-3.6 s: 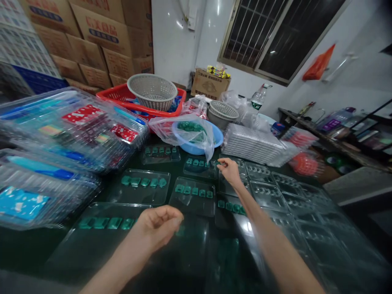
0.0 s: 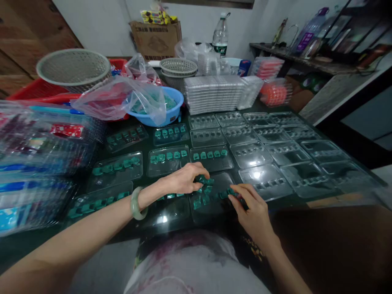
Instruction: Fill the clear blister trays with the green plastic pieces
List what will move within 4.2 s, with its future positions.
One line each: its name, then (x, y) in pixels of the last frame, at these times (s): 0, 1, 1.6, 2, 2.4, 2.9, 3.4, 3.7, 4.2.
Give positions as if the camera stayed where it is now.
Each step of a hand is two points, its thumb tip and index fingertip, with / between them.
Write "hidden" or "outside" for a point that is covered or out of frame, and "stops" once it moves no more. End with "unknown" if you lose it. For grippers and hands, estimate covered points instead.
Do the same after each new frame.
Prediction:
green plastic piece: hidden (212, 174) (200, 178) (194, 180) (192, 170) (192, 134) (192, 137) stops
green plastic piece: hidden hidden hidden hidden hidden (145, 176) (147, 171) (153, 167) (165, 161)
left hand: (200, 185)/(210, 180) (203, 174)/(207, 168) (200, 180)/(202, 176) (190, 179)/(202, 181) (186, 170)/(188, 164) (146, 170)/(152, 168) (148, 170)/(152, 163) (153, 167)/(157, 160) (162, 164)/(163, 159)
right hand: (234, 196)/(230, 187) (215, 178)/(213, 175) (204, 181)/(201, 180) (198, 182)/(194, 179) (196, 169)/(193, 169) (196, 134)/(194, 132) (195, 135)/(192, 135) (195, 137)/(193, 137) (168, 165)/(166, 162)

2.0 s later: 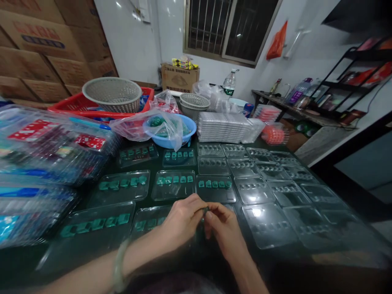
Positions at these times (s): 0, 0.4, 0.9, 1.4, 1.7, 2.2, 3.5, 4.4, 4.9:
green plastic piece: (205, 210) (204, 199) (202, 160) (200, 162) stops
green plastic piece: hidden hidden (159, 198) (162, 193) (167, 190) (179, 186) (183, 198) (190, 195) (207, 169)
left hand: (203, 210)/(213, 213) (200, 198)/(201, 193) (161, 192)/(166, 191) (164, 193)/(168, 186) (168, 190)/(172, 183) (178, 188)/(178, 184) (183, 197)/(181, 199) (188, 191)/(184, 192) (184, 185)/(187, 185)
right hand: (209, 213)/(205, 209) (208, 199)/(204, 198) (205, 161)/(203, 158) (204, 162)/(201, 161) (204, 164)/(201, 163) (183, 191)/(181, 187) (184, 197)/(186, 201) (195, 198)/(193, 190) (210, 173)/(210, 171)

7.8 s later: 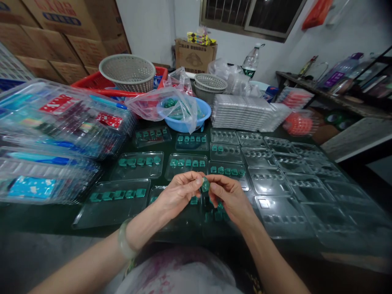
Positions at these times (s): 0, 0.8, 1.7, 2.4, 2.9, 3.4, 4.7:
green plastic piece: (205, 186) (210, 188) (219, 165) (226, 148) stops
left hand: (205, 180)/(205, 183) (210, 183)/(207, 188) (207, 169)/(209, 167) (191, 171)/(193, 171) (204, 185)/(207, 183) (217, 192)/(219, 192) (218, 177)/(212, 182)
right hand: (212, 185)/(207, 180) (216, 192)/(220, 185) (224, 167)/(223, 164) (229, 149)/(227, 147) (228, 151)/(229, 147) (235, 182)/(232, 175) (222, 191)/(218, 183)

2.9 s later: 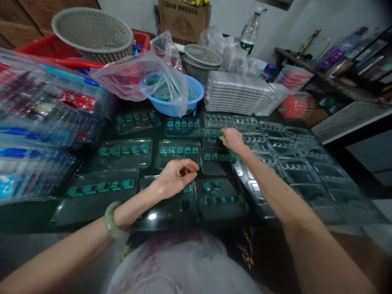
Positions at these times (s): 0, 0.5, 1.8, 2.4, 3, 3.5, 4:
green plastic piece: hidden hidden (213, 174) (227, 133) (226, 134) (231, 136) (231, 136)
left hand: (197, 174)/(199, 171) (210, 179)/(212, 180) (211, 165)/(205, 171) (196, 156)/(196, 152) (207, 172)/(212, 171) (218, 179)/(222, 177) (224, 179)/(220, 183)
right hand: (222, 136)/(222, 132) (229, 169)/(226, 161) (216, 180)/(211, 172) (231, 131)/(228, 130) (230, 134)/(226, 129) (242, 176)/(236, 167) (225, 181)/(220, 177)

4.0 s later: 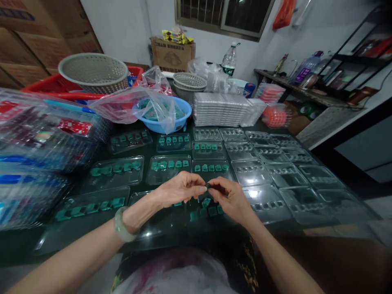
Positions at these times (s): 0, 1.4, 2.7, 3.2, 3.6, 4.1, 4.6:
green plastic piece: (207, 186) (202, 182) (198, 190) (197, 189) (196, 188) (201, 197) (220, 145)
left hand: (208, 188)/(207, 193) (200, 186)/(195, 198) (202, 195)/(193, 202) (194, 193)/(204, 190) (200, 188)/(200, 183) (206, 196)/(203, 193) (192, 185)/(194, 183)
right hand: (211, 190)/(207, 187) (207, 186)/(205, 183) (206, 193)/(202, 195) (201, 195)/(200, 198) (206, 195)/(203, 181) (205, 200)/(204, 194) (223, 147)/(222, 143)

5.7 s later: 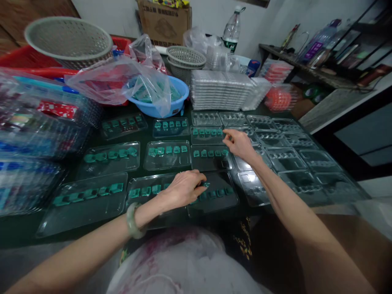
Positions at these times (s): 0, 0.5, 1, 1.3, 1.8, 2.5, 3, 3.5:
green plastic piece: (206, 185) (202, 169) (199, 162) (200, 159) (200, 181) (201, 192) (187, 154) (194, 114)
left hand: (205, 187)/(206, 186) (202, 172)/(200, 172) (208, 169)/(199, 167) (201, 163)/(202, 157) (208, 189)/(199, 182) (200, 187)/(199, 183) (188, 146)/(189, 149) (151, 146)/(154, 149)
right hand: (225, 140)/(222, 131) (207, 173)/(203, 173) (201, 161)/(205, 163) (203, 156)/(204, 160) (206, 177)/(207, 180) (207, 188)/(205, 187) (195, 157)/(191, 154) (197, 113)/(195, 112)

